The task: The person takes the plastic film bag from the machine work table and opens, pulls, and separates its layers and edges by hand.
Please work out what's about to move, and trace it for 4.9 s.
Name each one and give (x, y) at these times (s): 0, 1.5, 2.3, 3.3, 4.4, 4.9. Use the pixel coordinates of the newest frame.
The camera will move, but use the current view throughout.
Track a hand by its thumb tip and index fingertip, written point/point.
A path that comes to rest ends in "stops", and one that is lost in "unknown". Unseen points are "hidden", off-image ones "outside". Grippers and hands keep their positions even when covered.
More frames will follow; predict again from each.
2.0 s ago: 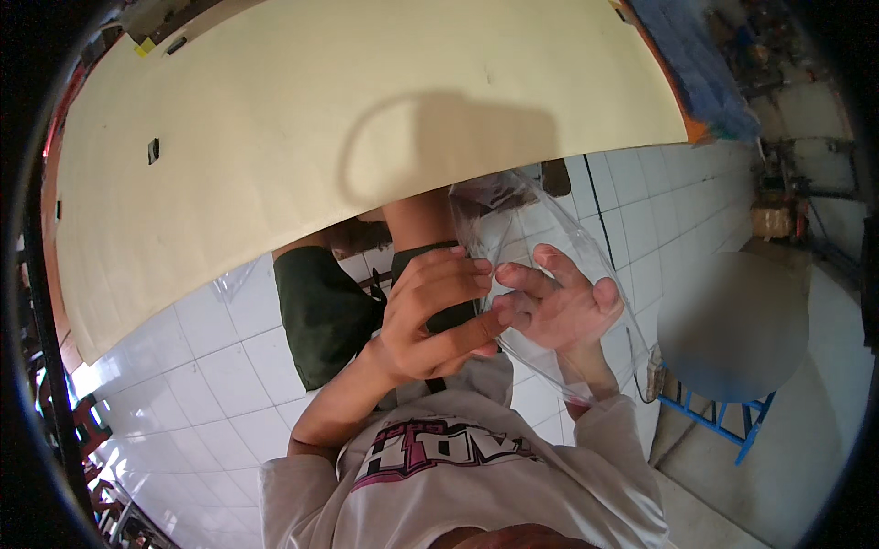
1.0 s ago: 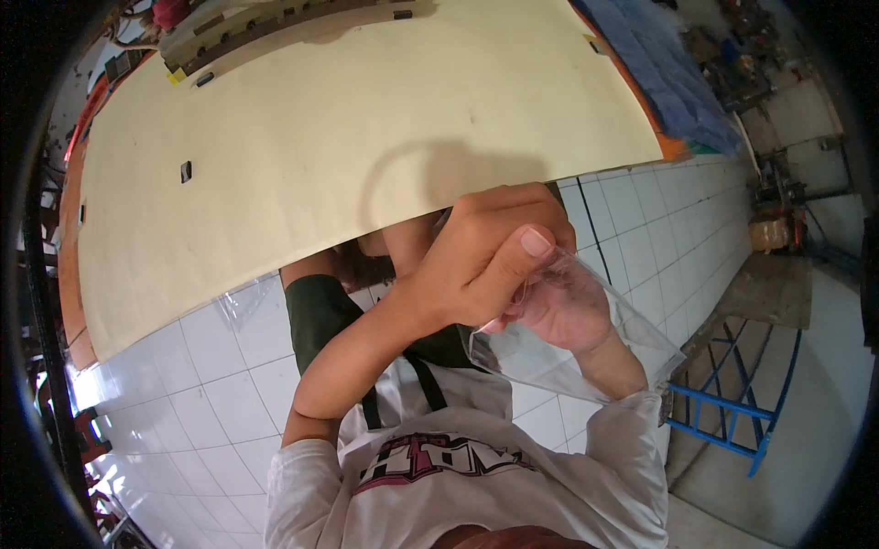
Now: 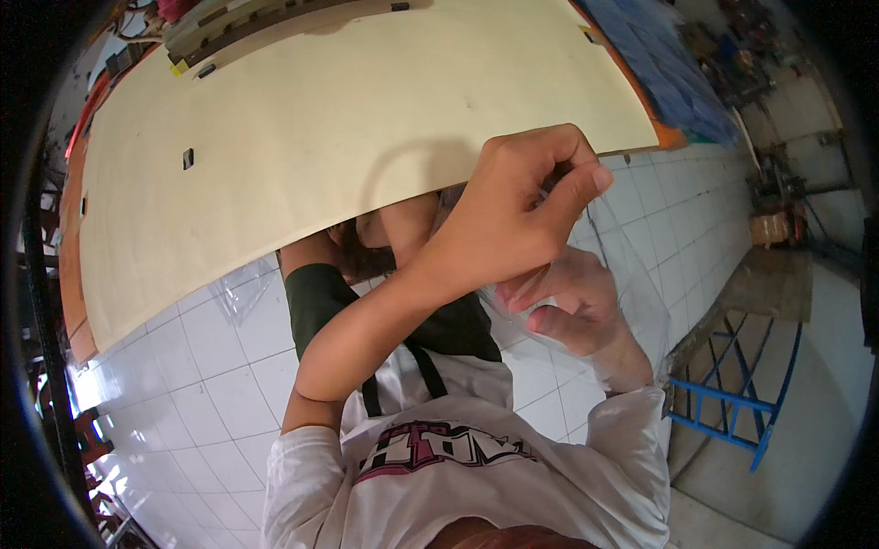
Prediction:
clear plastic film bag: (570, 295) (562, 250) (504, 265) (512, 312) (472, 338) (483, 342)
left hand: (599, 180)/(582, 197) (497, 290)/(482, 266) (439, 330)/(451, 316) (454, 279)/(466, 229) (453, 266)/(462, 236) (453, 275)/(463, 244)
right hand: (528, 331)/(512, 308) (545, 291)/(490, 273) (501, 371)/(479, 321) (499, 421)/(467, 382) (458, 419)/(459, 244) (470, 412)/(445, 264)

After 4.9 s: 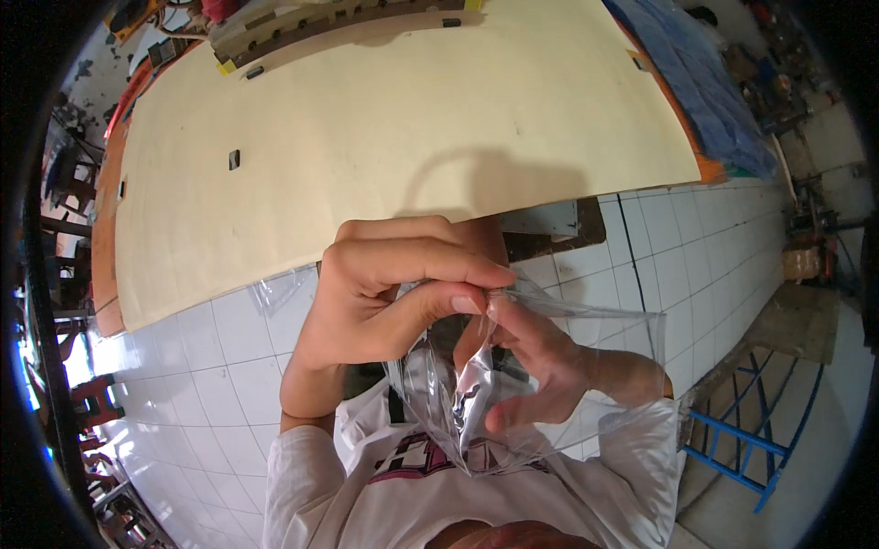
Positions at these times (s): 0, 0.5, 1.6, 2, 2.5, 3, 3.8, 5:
clear plastic film bag: (508, 371) (523, 368) (519, 346) (534, 354) (581, 332) (573, 223) (633, 243) (506, 314)
left hand: (486, 308)/(499, 278) (441, 330)/(458, 313) (458, 381)/(444, 372) (482, 329)/(486, 301) (594, 251)/(596, 242) (545, 90)/(550, 102) (474, 182)/(485, 136) (427, 259)/(438, 272)
right hand: (487, 432)/(480, 296) (481, 409)/(452, 334) (464, 378)/(456, 356) (499, 391)/(485, 356) (644, 392)/(622, 232) (704, 232)/(636, 230) (784, 197)/(768, 187) (587, 269)/(596, 253)

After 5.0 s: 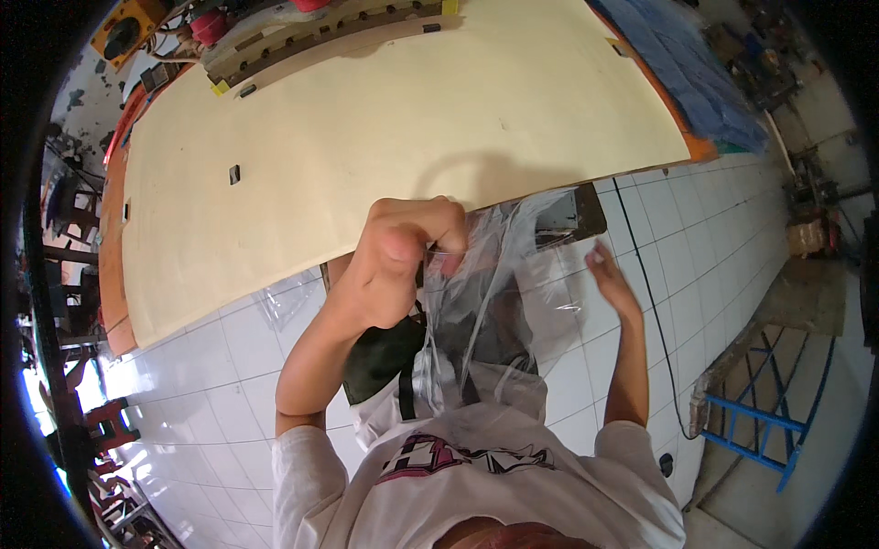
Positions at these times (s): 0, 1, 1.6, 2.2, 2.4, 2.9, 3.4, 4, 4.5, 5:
clear plastic film bag: (497, 295) (612, 278) (618, 309) (555, 299) (515, 291) (482, 277) (470, 281) (473, 280) (466, 270) (441, 301)
left hand: (414, 244)/(432, 263) (547, 343)/(557, 327) (528, 317)/(523, 289) (504, 336)/(492, 302) (439, 268)/(443, 256) (399, 245)/(399, 232) (365, 224)/(359, 210) (348, 212)/(344, 211) (400, 221)/(395, 214) (434, 228)/(429, 196)
right hand: (586, 257)/(594, 241) (684, 299)/(679, 300) (737, 234)/(730, 232) (626, 160)/(616, 166) (597, 160)/(589, 158) (600, 237)/(597, 209) (602, 254)/(604, 247) (612, 220)/(610, 217) (607, 207)/(609, 187) (461, 225)/(457, 209)

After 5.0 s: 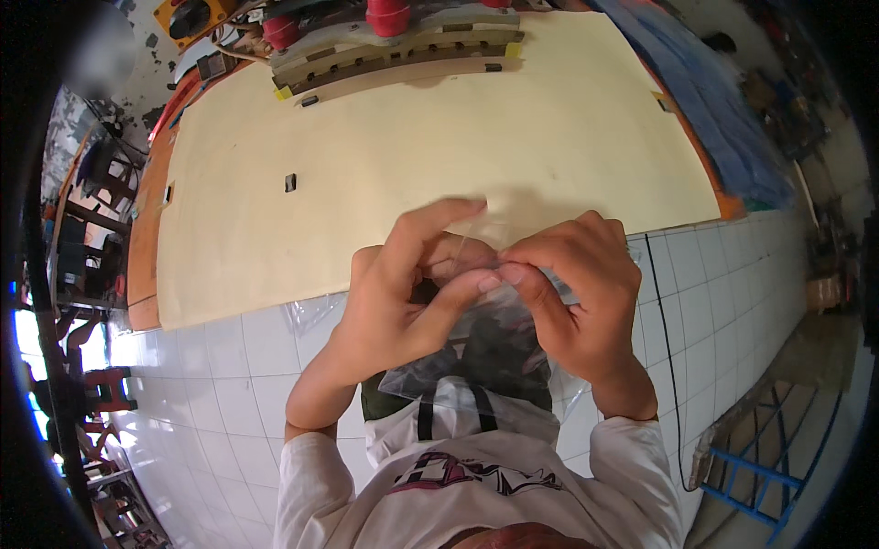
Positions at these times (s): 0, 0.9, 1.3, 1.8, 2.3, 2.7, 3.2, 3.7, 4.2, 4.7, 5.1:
clear plastic film bag: (488, 336) (483, 338) (482, 340) (481, 341) (474, 340) (475, 341) (473, 344) (467, 343) (460, 345) (447, 338) (460, 339)
left hand: (490, 269)/(489, 240) (480, 268)/(490, 237) (478, 272)/(488, 240) (474, 271)/(486, 241) (466, 265)/(484, 243) (458, 262)/(476, 239) (457, 262)/(475, 238) (450, 259)/(467, 243) (442, 259)/(460, 242) (418, 237)/(438, 225) (387, 249)/(405, 249)
right hand: (513, 269)/(513, 255) (523, 260)/(525, 245) (523, 262)/(520, 248) (515, 264)/(514, 247) (507, 262)/(504, 245) (501, 258)/(499, 244) (501, 264)/(497, 248) (494, 261)/(492, 246) (490, 250)/(489, 236) (457, 240)/(462, 245) (545, 240)/(546, 199)

